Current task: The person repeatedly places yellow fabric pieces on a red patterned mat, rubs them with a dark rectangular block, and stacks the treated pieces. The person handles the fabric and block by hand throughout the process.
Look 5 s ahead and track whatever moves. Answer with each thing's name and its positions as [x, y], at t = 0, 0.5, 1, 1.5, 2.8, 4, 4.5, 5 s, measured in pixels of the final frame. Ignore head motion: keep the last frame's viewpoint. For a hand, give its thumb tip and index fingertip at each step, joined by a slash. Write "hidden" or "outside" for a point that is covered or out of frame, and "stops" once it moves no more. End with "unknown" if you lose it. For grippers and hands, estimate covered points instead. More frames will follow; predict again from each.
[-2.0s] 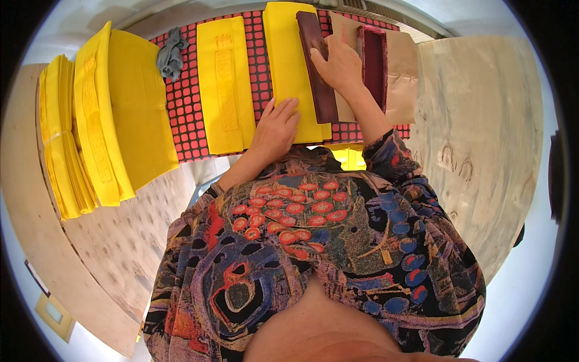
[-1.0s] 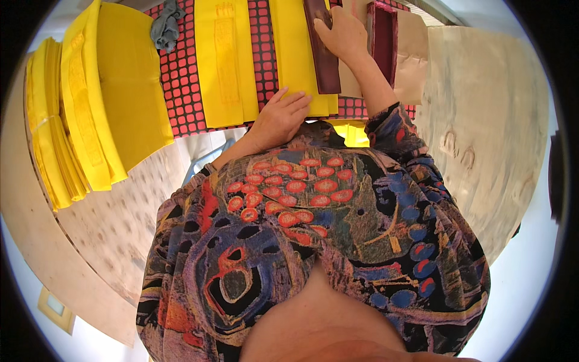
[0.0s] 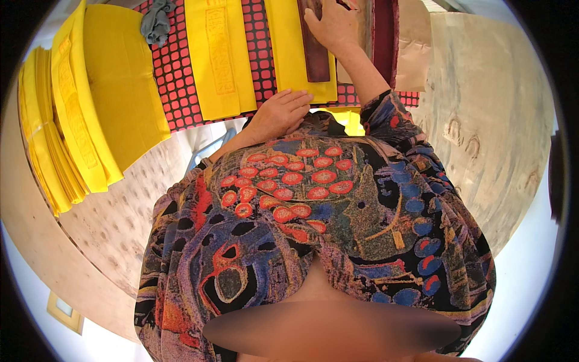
dark red rectangular stamp block: [313, 24] [325, 22] [391, 35] [383, 31] [400, 38] stops
folded yellow fabric piece: [299, 32] [299, 32] [299, 32] [299, 32] [297, 32] [275, 33] [238, 40] [243, 35]
left hand: [300, 116]/[307, 106] [298, 121]/[306, 108] [270, 80]/[266, 76] [265, 72]/[256, 71] [262, 70]/[261, 71] [262, 77]/[268, 73] [237, 87]/[241, 81] [237, 82]/[242, 78]
right hand: [311, 11]/[328, 8] [306, 11]/[323, 12] [390, 3]/outside [371, 19]/[384, 17] [306, 54]/[312, 58] outside outside/[244, 1] outside

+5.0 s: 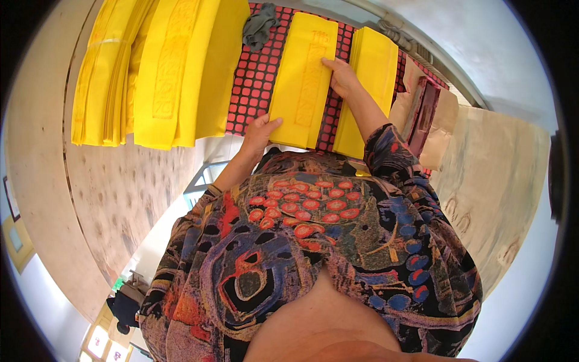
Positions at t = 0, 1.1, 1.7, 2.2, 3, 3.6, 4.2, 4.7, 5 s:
dark red rectangular stamp block: [424, 118] [424, 118] [424, 118] [410, 114] [399, 114] [366, 94] [359, 90] stops
left hand: [279, 119]/[283, 118] [271, 132]/[272, 134] [279, 129]/[278, 131] [319, 132]/[323, 122] [311, 135]/[318, 121] [319, 141]/[325, 128] [323, 147]/[333, 132] [325, 150]/[331, 140] [324, 159]/[332, 150]
right hand: [322, 57]/[317, 55] [326, 58]/[328, 63] [365, 80]/[366, 82] [411, 110]/[422, 113] [397, 102]/[407, 106] [367, 80]/[379, 81] [354, 76]/[367, 76] stops

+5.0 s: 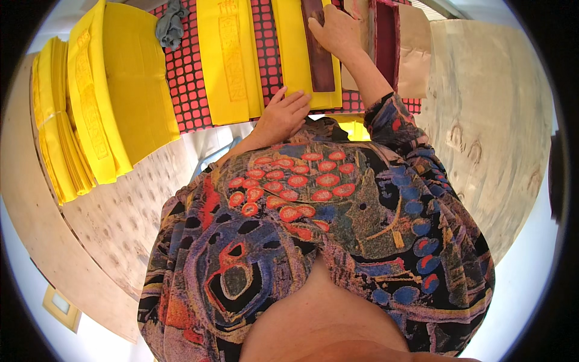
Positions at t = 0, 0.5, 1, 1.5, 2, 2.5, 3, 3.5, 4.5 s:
dark red rectangular stamp block: [318, 36] [317, 35] [323, 38] [388, 32] [394, 45] [413, 52] stops
folded yellow fabric piece: [305, 40] [305, 40] [305, 40] [305, 40] [305, 40] [305, 40] [322, 42] [330, 42] [273, 41]
left hand: [302, 118]/[307, 106] [301, 123]/[311, 108] [301, 122]/[309, 109] [296, 108]/[296, 96] [281, 88]/[274, 72] [284, 85]/[279, 78] [292, 85]/[287, 87] [296, 80]/[302, 80] [258, 97]/[261, 91]
right hand: [312, 19]/[325, 18] [311, 22]/[325, 19] [308, 23]/[323, 19] [386, 10]/[397, 9] [382, 28]/[395, 29] [332, 55]/[337, 52] [330, 57]/[337, 57] [338, 49]/[332, 56] [283, 4]/[275, 6]

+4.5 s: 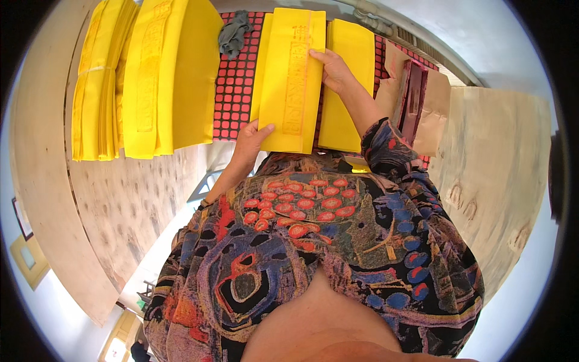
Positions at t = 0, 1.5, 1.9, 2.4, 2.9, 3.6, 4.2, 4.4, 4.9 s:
dark red rectangular stamp block: [413, 102] [413, 102] [413, 102] [421, 94] [404, 83] [403, 93] [406, 88] [381, 79] [335, 71]
folded yellow fabric piece: [293, 79] [295, 77] [292, 81] [250, 78] stops
left hand: [272, 125]/[276, 122] [268, 139]/[269, 140] [282, 146]/[282, 151] [301, 133]/[300, 134] [299, 128]/[297, 127] [296, 125]/[294, 123] [298, 121]/[301, 110] [300, 127]/[306, 113] [304, 133]/[311, 119]
right hand: [311, 49]/[305, 49] [318, 48]/[319, 54] [319, 52]/[331, 63] [409, 82]/[418, 83] [397, 75]/[408, 76] [394, 82]/[405, 87] [400, 76]/[411, 80] [377, 68]/[390, 69] [335, 60]/[349, 58]

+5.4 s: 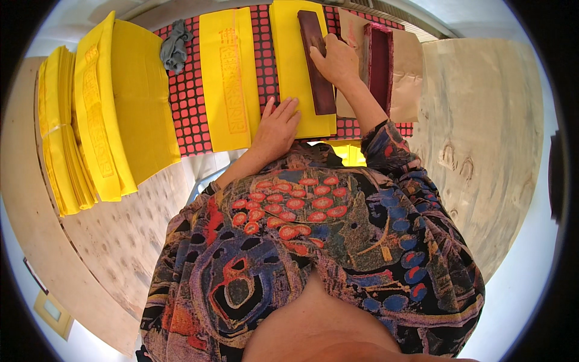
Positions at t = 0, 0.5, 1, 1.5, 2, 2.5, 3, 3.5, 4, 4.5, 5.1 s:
dark red rectangular stamp block: [318, 60] [314, 58] [310, 61] [308, 62] [311, 62] [381, 57] [372, 65] [382, 70] stops
folded yellow fabric piece: [301, 65] [301, 65] [301, 65] [301, 65] [301, 65] [301, 65] [301, 65] [301, 65] [303, 66] [301, 64] [245, 78]
left hand: [292, 130]/[298, 113] [295, 140]/[301, 128] [298, 147]/[305, 135] [299, 147]/[306, 136] [298, 146]/[305, 133] [272, 113]/[266, 104] [270, 112]/[264, 111] [274, 111]/[267, 108] [269, 107]/[268, 106] [283, 109]/[289, 106] [244, 130]/[248, 123]
right hand: [313, 48]/[327, 45] [310, 46]/[325, 43] [310, 48]/[326, 46] [309, 49]/[324, 47] [309, 47]/[322, 43] [387, 46]/[396, 42] [354, 57]/[369, 55] [313, 85]/[322, 81] [319, 82]/[315, 90] [319, 64]/[307, 68] [262, 43]/[256, 45]

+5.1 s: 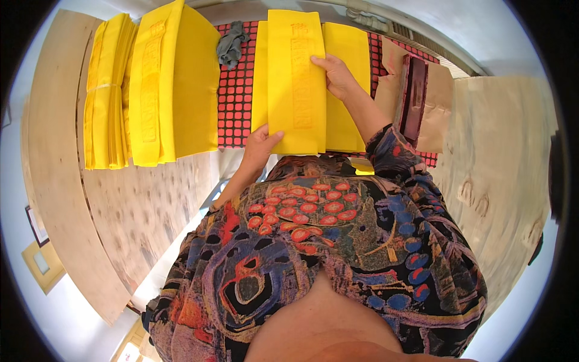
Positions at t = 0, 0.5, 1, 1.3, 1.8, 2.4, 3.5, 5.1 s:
dark red rectangular stamp block: [413, 98] [413, 98] [413, 98] [413, 98] [413, 98] [413, 98] [402, 80] [345, 70]
folded yellow fabric piece: [297, 81] [291, 83] [283, 89] [287, 86] [290, 83] [262, 72] stops
left hand: [282, 132]/[286, 126] [276, 128]/[281, 126] [264, 133]/[268, 132] [259, 123]/[260, 121] [272, 106]/[267, 96] [257, 108]/[252, 98] [288, 120]/[289, 112] [313, 132]/[319, 115]
right hand: [312, 55]/[306, 56] [312, 58]/[306, 57] [318, 55]/[311, 57] [316, 60]/[319, 66] [321, 76]/[327, 80] [386, 77]/[390, 72] [398, 75]/[408, 76] [342, 59]/[356, 57]

